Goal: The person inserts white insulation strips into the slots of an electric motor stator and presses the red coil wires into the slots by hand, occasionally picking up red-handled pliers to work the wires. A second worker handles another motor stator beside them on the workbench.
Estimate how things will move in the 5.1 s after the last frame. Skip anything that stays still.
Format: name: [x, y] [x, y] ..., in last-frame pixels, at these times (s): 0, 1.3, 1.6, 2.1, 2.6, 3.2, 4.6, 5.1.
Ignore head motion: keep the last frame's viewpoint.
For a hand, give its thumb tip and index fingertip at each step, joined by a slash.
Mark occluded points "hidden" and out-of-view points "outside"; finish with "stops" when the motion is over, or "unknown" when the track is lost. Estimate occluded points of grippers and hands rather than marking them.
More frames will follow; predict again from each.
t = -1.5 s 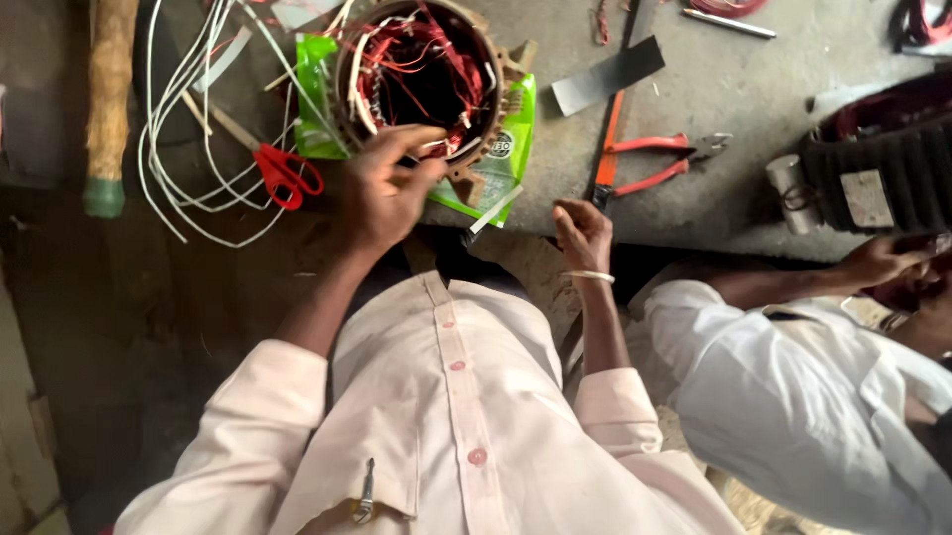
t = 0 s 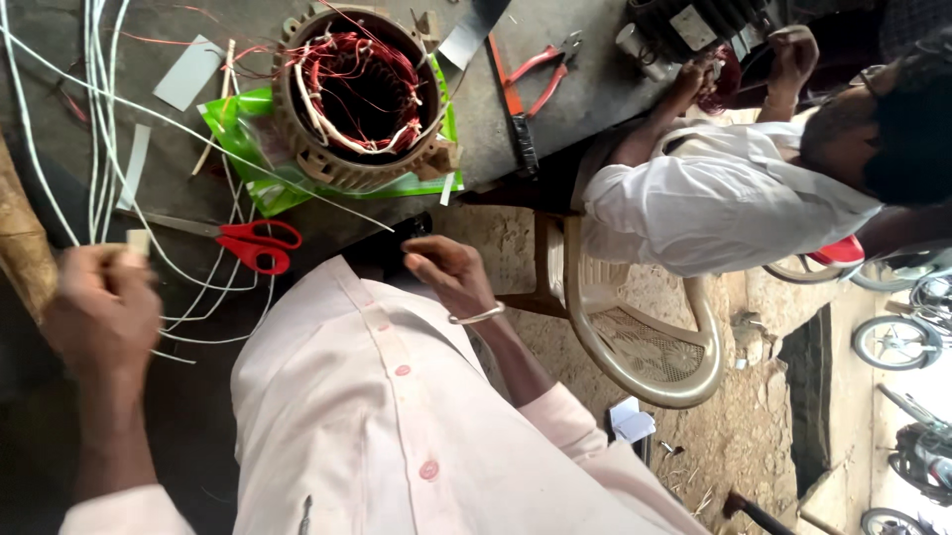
red-handled scissors: [235, 238] [235, 238] [235, 238] [235, 238] [235, 238] [235, 238] [195, 233] [142, 269]
short piece of copper wire: hidden [422, 47] [426, 53] [412, 91] [409, 104] [400, 112] hidden hidden
left hand: [144, 250]/[140, 257] [407, 77]/[404, 68] [412, 82]/[409, 73] [414, 109]/[405, 102] [405, 125]/[403, 110] [389, 134]/[395, 109] [241, 231]/[153, 235] [187, 281]/[151, 280]
right hand: [410, 260]/[404, 250] [437, 13]/[420, 5] [446, 18]/[430, 10] [414, 69]/[404, 66] [406, 78]/[421, 80] [405, 92]/[402, 92] [492, 189]/[490, 185] [485, 211]/[480, 202]

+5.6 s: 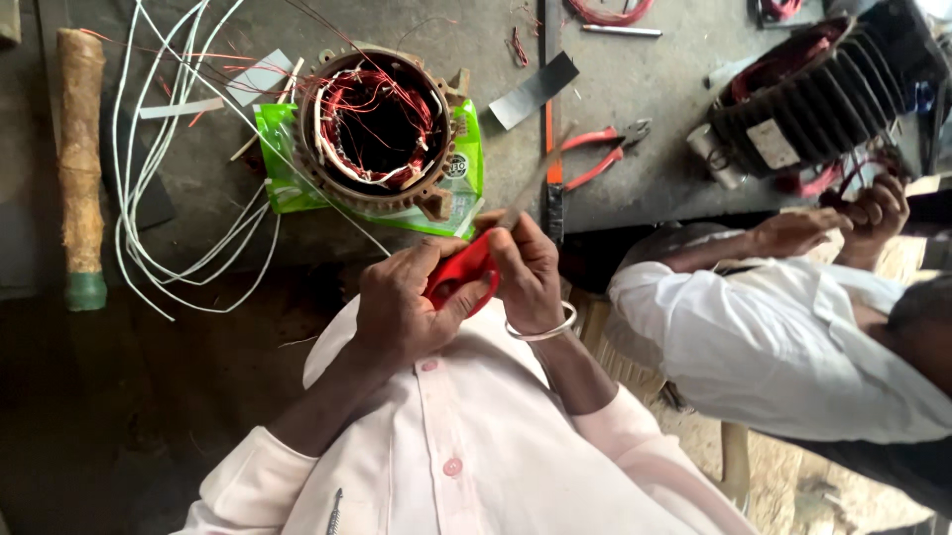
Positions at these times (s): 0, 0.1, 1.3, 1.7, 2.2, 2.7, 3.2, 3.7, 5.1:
red-handled scissors: [483, 253] [496, 249] [476, 228] [478, 204] [500, 247] [557, 175] [556, 89] [534, 99] hidden
short piece of copper wire: hidden hidden [478, 188] [472, 206] [476, 207] [456, 216] hidden hidden hidden
left hand: [486, 285]/[461, 249] [490, 287]/[471, 252] [458, 203]/[464, 190] [461, 213]/[467, 202] [452, 205]/[461, 202] [428, 217]/[439, 214] [437, 215]/[444, 215] [449, 215]/[457, 213] unknown
right hand: [489, 231]/[473, 216] [507, 233]/[492, 212] [474, 211]/[475, 209] [461, 223]/[490, 220] [498, 206]/[498, 219] [489, 226]/[510, 207] [493, 245]/[496, 185] [483, 236]/[488, 194] [770, 224]/[732, 192]

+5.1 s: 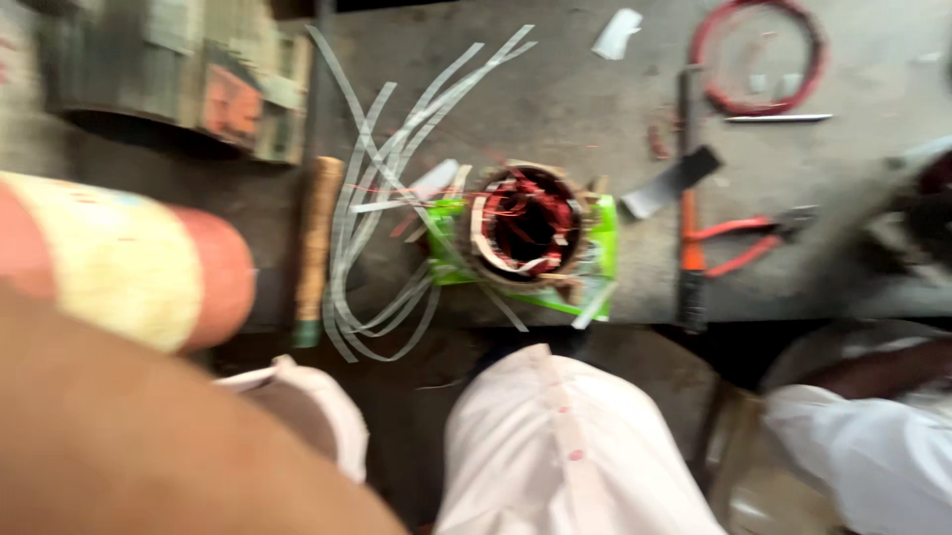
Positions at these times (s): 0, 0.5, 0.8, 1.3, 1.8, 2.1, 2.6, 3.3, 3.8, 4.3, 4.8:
red-handled scissors: hidden hidden hidden [703, 396] [624, 378] [616, 364] [611, 356] [672, 310] [710, 274] [665, 346] [646, 346]
short piece of copper wire: hidden hidden hidden hidden [589, 284] [589, 294] [593, 287] [591, 286] [603, 280] stops
right hand: [930, 383]/[888, 335] outside/[912, 317] outside/[923, 310] [695, 322]/[688, 330] [593, 315]/[591, 281] [605, 313]/[595, 289] [594, 298]/[600, 277] [612, 283]/[612, 289] [629, 286]/[637, 279] [634, 289]/[625, 265] [642, 285]/[635, 262]

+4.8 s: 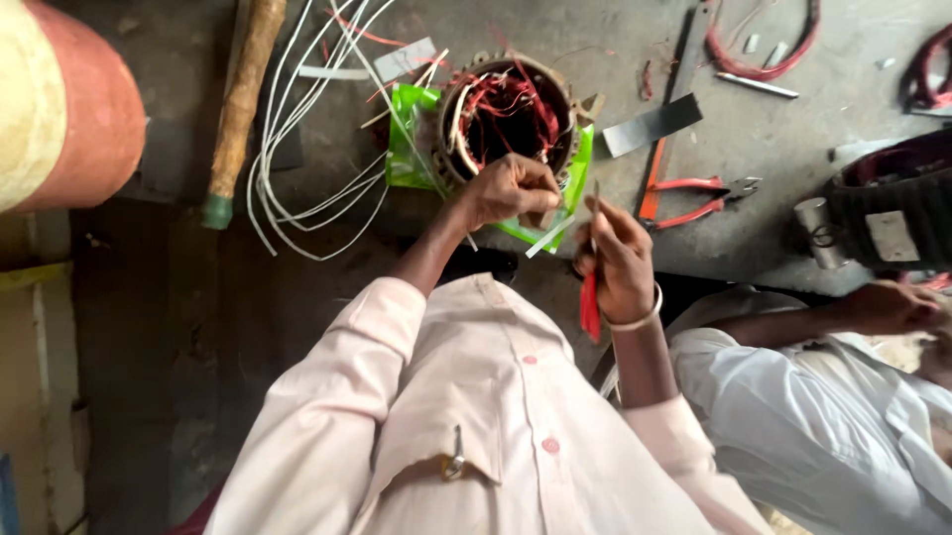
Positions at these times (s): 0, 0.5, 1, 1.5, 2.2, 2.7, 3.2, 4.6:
red-handled scissors: [591, 282] [620, 249] [618, 258] [593, 251] [658, 270] [634, 253] [693, 123] [575, 307]
short piece of copper wire: [570, 208] [562, 177] [578, 189] [563, 182] [567, 177] [573, 179] [576, 184] hidden
left hand: [554, 198]/[555, 202] [559, 178]/[553, 185] [562, 185]/[558, 186] [554, 178]/[550, 178] [551, 178]/[546, 183] [552, 181]/[548, 183] [559, 189]/[556, 187] [558, 218]/[553, 221]
right hand: [602, 223]/[598, 199] [577, 176]/[570, 186] [607, 181]/[599, 197] [578, 204]/[572, 175] [675, 200]/[686, 172] [620, 184]/[614, 185] [580, 207]/[598, 172] [577, 210]/[568, 236]

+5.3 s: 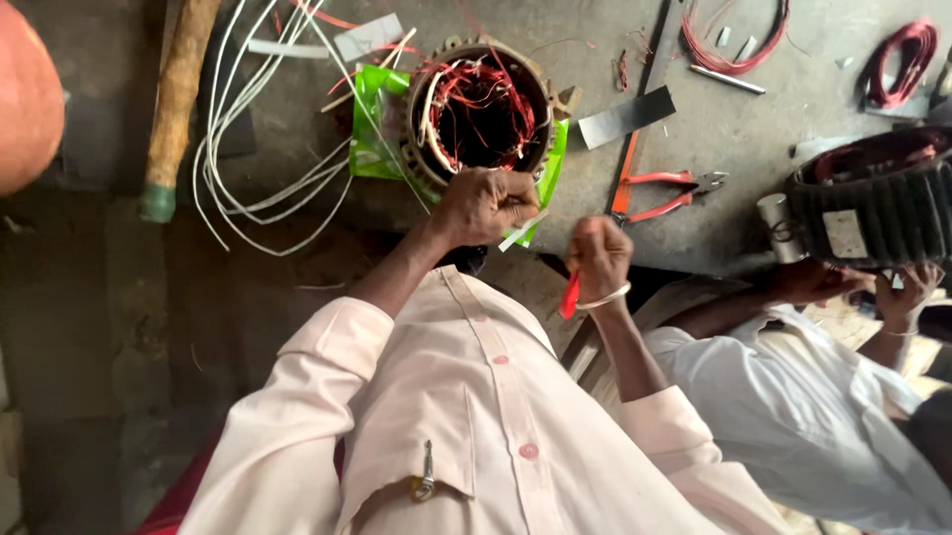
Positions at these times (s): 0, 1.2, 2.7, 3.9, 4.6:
red-handled scissors: [574, 282] [612, 251] [635, 196] [684, 140] [524, 273]
short piece of copper wire: [549, 215] [560, 194] [559, 182] [554, 204] [542, 194]
left hand: [535, 212]/[528, 207] [538, 194]/[537, 191] [539, 189]/[541, 187] [536, 203]/[539, 201] [534, 200]/[533, 190]
right hand: [588, 216]/[576, 234] [583, 199]/[585, 203] [564, 144]/[568, 139] [574, 247]/[607, 216] [561, 190]/[539, 224]

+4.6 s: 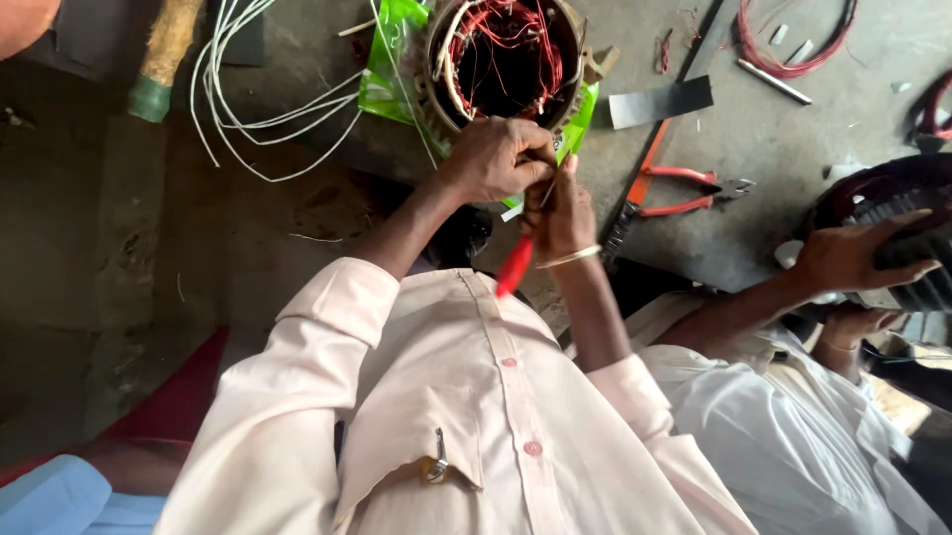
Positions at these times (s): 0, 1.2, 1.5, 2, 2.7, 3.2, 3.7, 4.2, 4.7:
red-handled scissors: [524, 250] [552, 281] [559, 289] [554, 271] [593, 222] [677, 127] [663, 124] [524, 251] [547, 250]
right hand: [577, 168]/[548, 201] [534, 212]/[557, 161] [590, 217]/[578, 198] [567, 206]/[544, 205] [591, 187]/[591, 184] [555, 203]/[591, 162] [549, 202]/[588, 177] [564, 176]/[538, 209] [561, 174]/[547, 210]

